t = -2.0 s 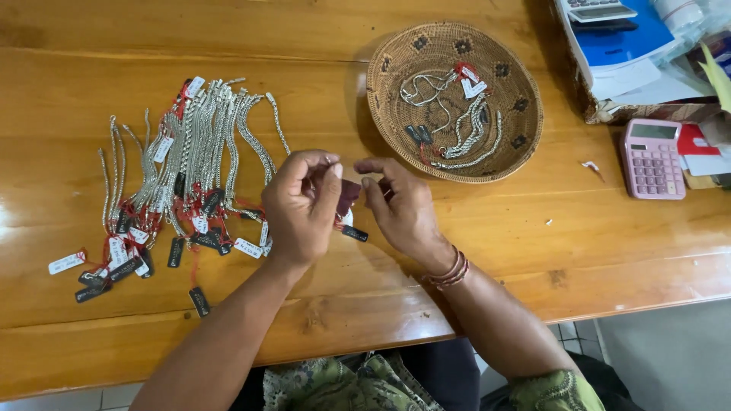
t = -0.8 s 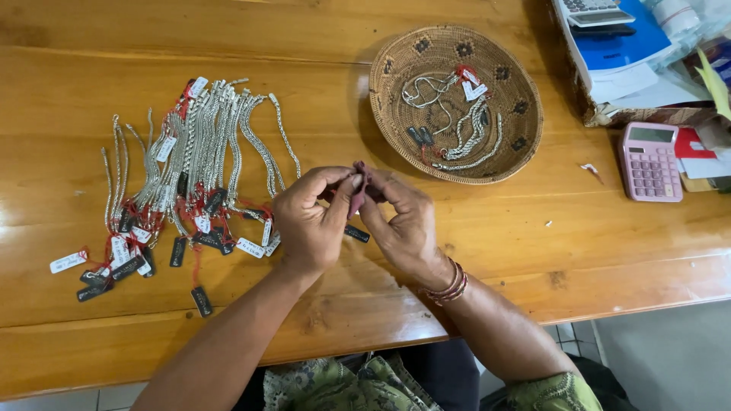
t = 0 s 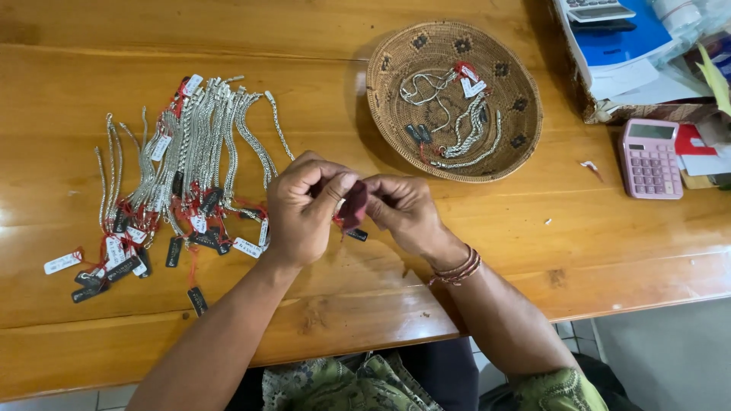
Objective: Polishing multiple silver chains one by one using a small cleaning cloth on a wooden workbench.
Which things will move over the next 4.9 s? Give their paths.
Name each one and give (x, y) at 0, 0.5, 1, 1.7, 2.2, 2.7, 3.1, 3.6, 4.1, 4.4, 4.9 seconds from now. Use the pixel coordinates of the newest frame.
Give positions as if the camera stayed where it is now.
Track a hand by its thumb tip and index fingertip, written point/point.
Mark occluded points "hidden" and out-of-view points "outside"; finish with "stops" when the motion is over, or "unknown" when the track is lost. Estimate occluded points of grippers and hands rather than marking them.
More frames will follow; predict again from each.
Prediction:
small maroon polishing cloth: (354, 205) (339, 219) (347, 216) (316, 219) (207, 230) (193, 232) (373, 205) (484, 150) (447, 179) (428, 194) hidden
thin silver chain with tags: (343, 200) (338, 194) (330, 174) (181, 179) (103, 215) (64, 232) (45, 241) (41, 201) stops
thin silver chain with tags: (419, 86) (419, 86) (419, 86) (419, 86) (419, 86) (419, 86) (419, 86) (419, 86) (430, 102) (435, 109) (478, 85)
round woven basket: (453, 102) (453, 102) (453, 102) (453, 102) (453, 102) (453, 102) (453, 102) (453, 102) (473, 132) (453, 136) (461, 132)
left hand: (350, 170)/(350, 178) (340, 163)/(338, 175) (307, 131)/(304, 148) (15, 73)/(40, 75) unknown
right hand: (349, 200)/(345, 204) (345, 203)/(342, 202) (335, 210)/(334, 207) (342, 215)/(337, 217) (311, 234)/(301, 223) (213, 222)/(210, 225) (388, 194)/(377, 196) (497, 154)/(471, 152) (454, 195)/(447, 194) (444, 198)/(436, 196) (492, 133)/(498, 150)

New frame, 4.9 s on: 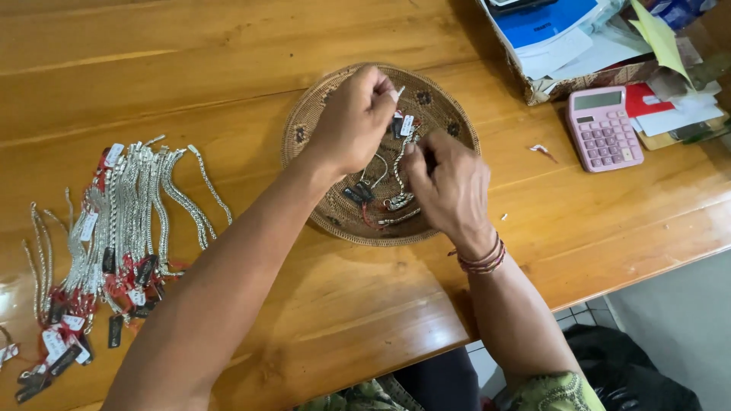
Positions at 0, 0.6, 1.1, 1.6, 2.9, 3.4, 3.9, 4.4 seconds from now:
small maroon polishing cloth: hidden hidden (293, 311) (297, 360) (353, 323) (320, 290) (279, 262) (288, 284)
thin silver chain with tags: (391, 103) (266, 125) (264, 304) (251, 353) (275, 300) (285, 281) (278, 272) (275, 273)
round woven basket: (382, 154) (368, 160) (346, 171) stops
bunch of tagged silver chains: (129, 225) (129, 225) (129, 225) (135, 239) (130, 229) stops
left hand: (390, 95)/(389, 108) (240, 148)/(240, 165) (260, 300)/(251, 311) (213, 218)/(179, 183) (224, 293)/(224, 307) (263, 268)/(270, 270) (270, 266)/(268, 250) (274, 275)/(277, 259)
right hand: (412, 150)/(424, 165) (358, 243)/(358, 247) (266, 329)/(271, 299) (254, 358)/(277, 364) (324, 308)/(337, 321) (334, 284)/(327, 260) (285, 266)/(281, 254) (286, 277)/(284, 273)

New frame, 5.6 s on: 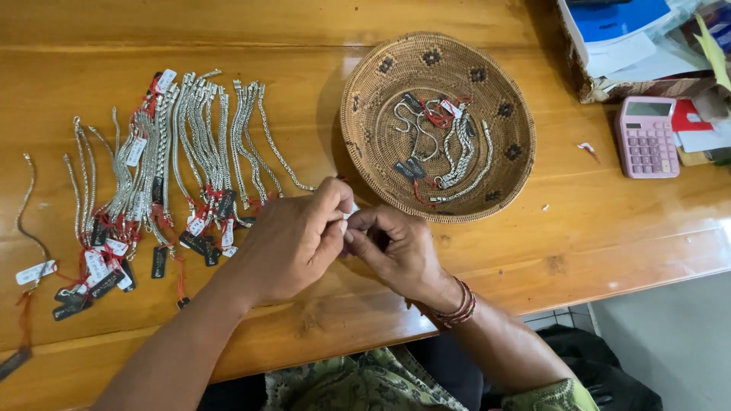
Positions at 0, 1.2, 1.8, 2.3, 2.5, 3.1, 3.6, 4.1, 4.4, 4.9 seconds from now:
small maroon polishing cloth: hidden (336, 249) (349, 222) (344, 232) (348, 232) (335, 240) (331, 235) (346, 230) (346, 232) (344, 220)
left hand: (340, 226)/(345, 212) (333, 224)/(337, 208) (348, 206)/(348, 201) (343, 204)/(340, 213) (345, 216)/(342, 222) (326, 207)/(322, 210) (332, 218)/(323, 220) (334, 220)/(321, 224) (335, 217)/(322, 225) (335, 208)/(324, 218)
right hand: (345, 228)/(346, 225) (341, 235)/(343, 233) (362, 217)/(362, 209) (354, 224)/(360, 216) (353, 226)/(361, 216) (347, 234)/(354, 226) (345, 229)/(349, 221) (346, 225)/(349, 218) (348, 227)/(351, 220) (356, 223)/(353, 220)

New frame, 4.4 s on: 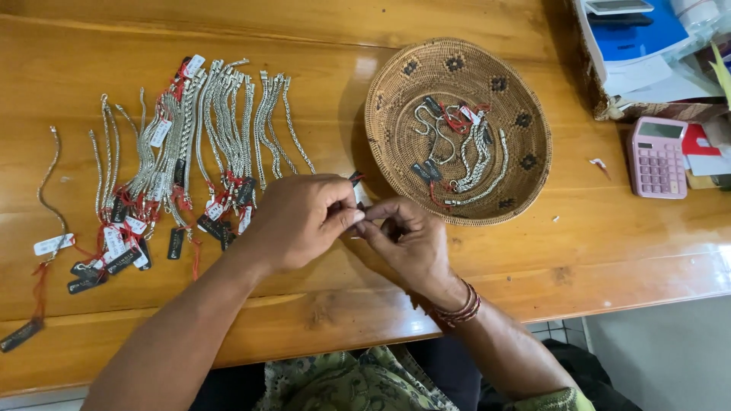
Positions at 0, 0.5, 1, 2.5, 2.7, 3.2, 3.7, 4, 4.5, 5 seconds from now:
small maroon polishing cloth: (363, 226) (363, 214) (362, 228) (349, 243) (346, 242) (345, 246) (340, 246) (345, 259) (344, 247) (358, 242)
thin silver chain with tags: (360, 226) (357, 224) (368, 217) (354, 214) (359, 219) (358, 223) (354, 224) (347, 221) (360, 207) (344, 207)
left hand: (356, 210)/(343, 216) (357, 201)/(345, 210) (367, 201)/(358, 214) (354, 195)/(338, 204) (359, 204)/(342, 210) (359, 210)/(343, 218) (350, 211)/(338, 226) (351, 205)/(336, 216) (361, 187)/(357, 188) (345, 180)/(360, 146)
right hand: (365, 221)/(369, 215) (374, 218)/(373, 215) (366, 217)/(365, 221) (357, 224)/(358, 223) (354, 224)/(354, 222) (351, 230)/(352, 229) (350, 228)/(348, 229) (348, 244)/(350, 241) (350, 229)/(352, 229) (374, 233)/(367, 228)

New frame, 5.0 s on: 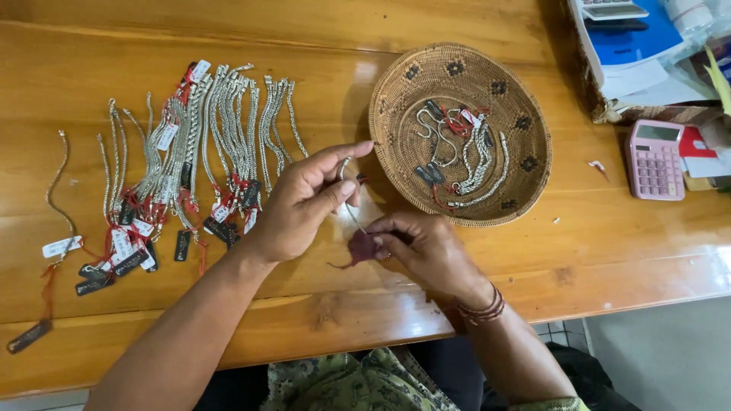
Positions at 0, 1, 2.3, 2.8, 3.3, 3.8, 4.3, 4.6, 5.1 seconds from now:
small maroon polishing cloth: (363, 245) (365, 191) (372, 203) (378, 197) (382, 201) (382, 198) (385, 196) (383, 192) (381, 191)
thin silver chain with tags: (349, 210) (367, 226) (368, 235) (370, 234) (368, 234) (365, 245) (369, 241) (362, 247) (367, 247)
left hand: (352, 184)/(366, 150) (366, 197)/(369, 201) (383, 200)/(372, 221) (387, 211)/(372, 226) (381, 205)/(374, 231) (383, 207)/(386, 235) (381, 210)/(388, 230) (379, 209)/(381, 222) (386, 204)/(382, 220)
right hand: (379, 236)/(372, 231) (382, 171)/(375, 181) (380, 189)/(378, 193) (393, 181)/(385, 196) (386, 183)/(377, 193) (395, 186)/(384, 197) (388, 184)/(379, 199) stops

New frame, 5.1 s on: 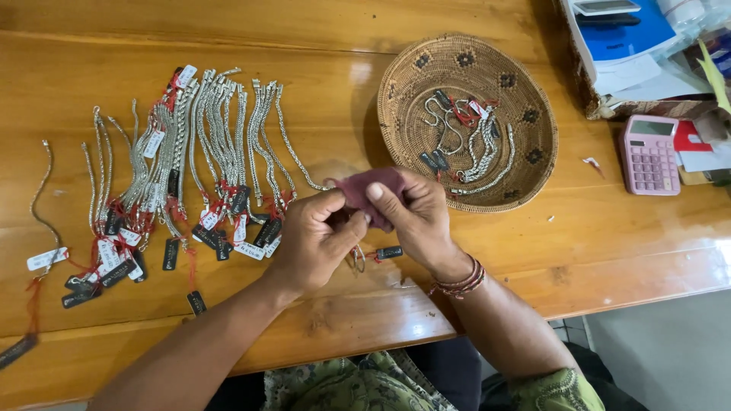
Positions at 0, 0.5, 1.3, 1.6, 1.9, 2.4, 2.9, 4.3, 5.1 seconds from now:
small maroon polishing cloth: (370, 194) (382, 175) (355, 191) (352, 215) (347, 204) (336, 217) (334, 217) (326, 227) (345, 234)
thin silver chain with tags: (356, 251) (363, 223) (355, 221) (350, 212) (339, 208) (338, 197) (333, 196) (314, 198) (298, 188)
left hand: (375, 208)/(371, 224) (365, 201)/(368, 205) (348, 185)/(342, 188) (347, 189)/(341, 197) (333, 179)/(331, 191) (331, 174)/(331, 188) (323, 167)/(325, 180) (302, 157)/(296, 163) (239, 128)/(244, 139)
right hand: (374, 183)/(368, 199) (384, 168)/(367, 172) (365, 207)/(353, 202) (340, 220)/(345, 223) (341, 219)/(346, 219) (334, 222)/(338, 226) (334, 226)/(336, 229) (330, 230)/(331, 229) (331, 218)/(334, 234)

